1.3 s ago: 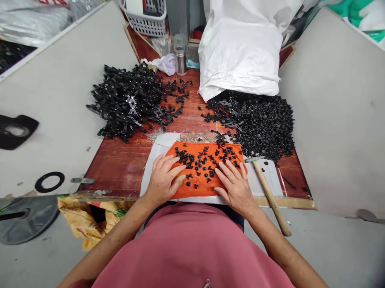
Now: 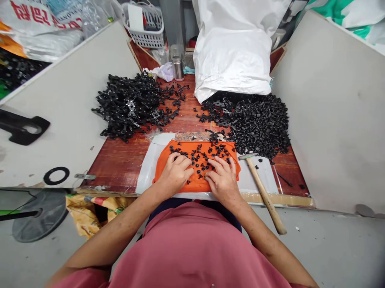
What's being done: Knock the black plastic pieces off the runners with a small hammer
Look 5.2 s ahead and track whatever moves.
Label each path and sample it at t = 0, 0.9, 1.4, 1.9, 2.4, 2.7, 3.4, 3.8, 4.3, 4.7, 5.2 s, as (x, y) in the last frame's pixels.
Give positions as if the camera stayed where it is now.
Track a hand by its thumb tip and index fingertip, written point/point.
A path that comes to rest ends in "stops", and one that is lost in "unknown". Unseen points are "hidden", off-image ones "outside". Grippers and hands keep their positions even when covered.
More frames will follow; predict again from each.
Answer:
handful of small black plastic pieces: (201, 158) (187, 160) (183, 160) (188, 160) (183, 161) (182, 162) (181, 164) (181, 167) (184, 163) stops
left hand: (191, 171)/(192, 175) (176, 168)/(178, 166) (171, 165)/(173, 165) (172, 166)/(171, 167) (173, 160)/(177, 159) (169, 163)/(172, 164) (168, 159)/(171, 158) (168, 165)/(168, 168) (165, 150)/(169, 150) (172, 150)/(174, 152) (167, 145)/(170, 145)
right hand: (207, 176)/(206, 178) (191, 164)/(184, 164) (182, 167)/(176, 155) (194, 162)/(192, 153) (186, 165)/(185, 162) (186, 161)/(183, 162) (183, 156)/(178, 157) (174, 155)/(173, 156) (184, 146)/(180, 148) (185, 149)/(184, 151) (178, 149)/(177, 150)

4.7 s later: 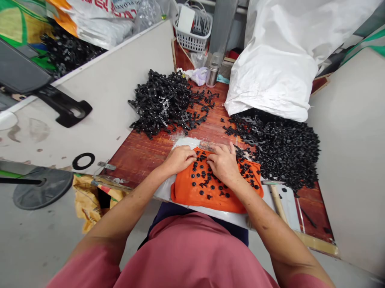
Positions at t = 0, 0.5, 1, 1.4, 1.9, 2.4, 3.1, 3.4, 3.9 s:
left hand: (194, 157)/(196, 160) (191, 152)/(193, 152) (195, 155)/(197, 156) (200, 151)/(201, 152) (199, 149)/(197, 151) (195, 166)/(197, 167) (192, 167)/(196, 165) (194, 165)/(196, 166) (198, 187)/(198, 187)
right hand: (208, 160)/(206, 161) (202, 159)/(200, 159) (211, 158)/(206, 158) (208, 157)/(206, 160) (214, 158)/(211, 158) (211, 165)/(209, 166) (214, 183)/(210, 185) (210, 183)/(206, 185) (214, 182)/(211, 183)

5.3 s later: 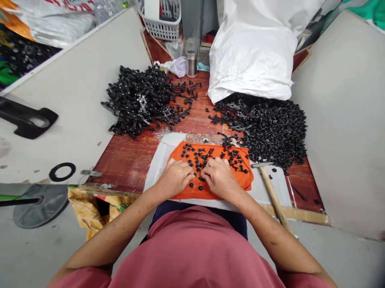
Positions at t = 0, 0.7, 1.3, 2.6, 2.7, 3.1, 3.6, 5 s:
handful of small black plastic pieces: (200, 162) (196, 168) (201, 168) (202, 169) (201, 169) (199, 169) (202, 169) (209, 164)
left hand: (193, 175)/(188, 179) (185, 147)/(182, 149) (186, 152)/(186, 156) (194, 159)/(194, 161) (196, 157)/(196, 158) (193, 159)/(196, 160) (194, 161)/(194, 162) (198, 181)/(197, 183)
right hand: (203, 173)/(204, 178) (198, 155)/(199, 159) (194, 141)/(194, 144) (207, 159)/(208, 163) (209, 159)/(210, 163) (201, 163)/(201, 165) (208, 158)/(205, 161) (215, 174)/(213, 175)

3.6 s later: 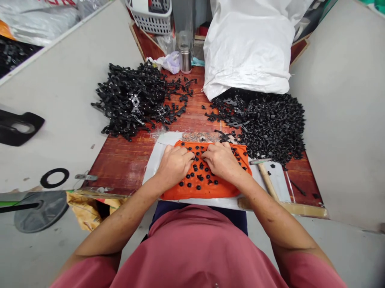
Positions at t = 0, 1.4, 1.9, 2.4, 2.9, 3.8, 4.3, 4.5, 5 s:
handful of small black plastic pieces: (200, 168) (207, 163) (199, 170) (212, 165) (210, 168) (216, 165) (214, 164) (211, 165) (215, 164)
left hand: (191, 160)/(192, 161) (196, 181)/(195, 182) (191, 160)/(191, 162) (203, 160)/(204, 162) (206, 165)/(202, 168) (208, 163)/(206, 167) (208, 171)/(206, 172) (204, 168)/(203, 171) (208, 162)/(209, 162)
right hand: (205, 157)/(203, 160) (213, 173)/(211, 174) (199, 159)/(199, 161) (225, 163)/(220, 162) (213, 160)/(212, 164) (226, 175)/(224, 178) (223, 167)/(220, 167) (220, 164)/(220, 168) (235, 165)/(231, 164)

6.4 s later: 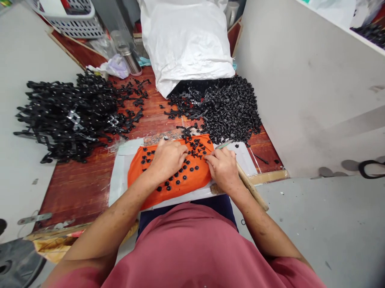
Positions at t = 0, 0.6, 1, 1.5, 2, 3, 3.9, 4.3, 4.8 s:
handful of small black plastic pieces: (189, 162) (186, 169) (185, 171) (191, 164) (183, 165) (178, 168) (174, 166) (172, 169) (171, 168)
left hand: (186, 153)/(186, 157) (191, 156)/(189, 162) (195, 153)/(193, 158) (194, 153)/(193, 158) (177, 146)/(179, 149) (173, 158)/(174, 160) (166, 149)/(168, 152) (169, 148)/(169, 152) (162, 145)/(164, 148)
right hand: (208, 159)/(205, 158) (200, 157)/(201, 158) (201, 155)/(201, 158) (218, 154)/(215, 155) (207, 155)/(204, 156) (190, 146)/(191, 151) (188, 153)/(191, 159) (176, 146)/(177, 149) (173, 148)/(173, 151)

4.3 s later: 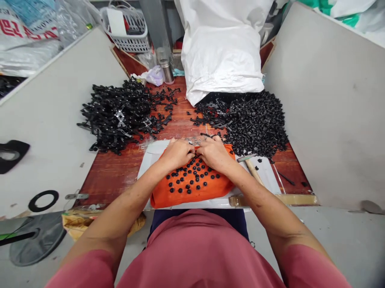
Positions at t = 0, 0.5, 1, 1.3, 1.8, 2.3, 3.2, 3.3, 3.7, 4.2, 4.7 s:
left hand: (193, 153)/(191, 156) (187, 149)/(188, 152) (189, 150)/(186, 155) (189, 152)/(186, 157) (188, 148)/(187, 151) (189, 143)/(190, 147) (198, 149)/(196, 153) (198, 149)/(195, 151) (201, 154)/(199, 158) (210, 154)/(210, 158) (204, 145)/(204, 147)
right hand: (200, 152)/(199, 155) (197, 153)/(196, 156) (203, 149)/(205, 153) (200, 149)/(201, 151) (194, 148)/(194, 151) (207, 142)/(207, 146) (207, 150)/(210, 151) (207, 150)/(211, 150) (206, 143)/(205, 146) (219, 152)/(216, 154) (214, 155)/(215, 159)

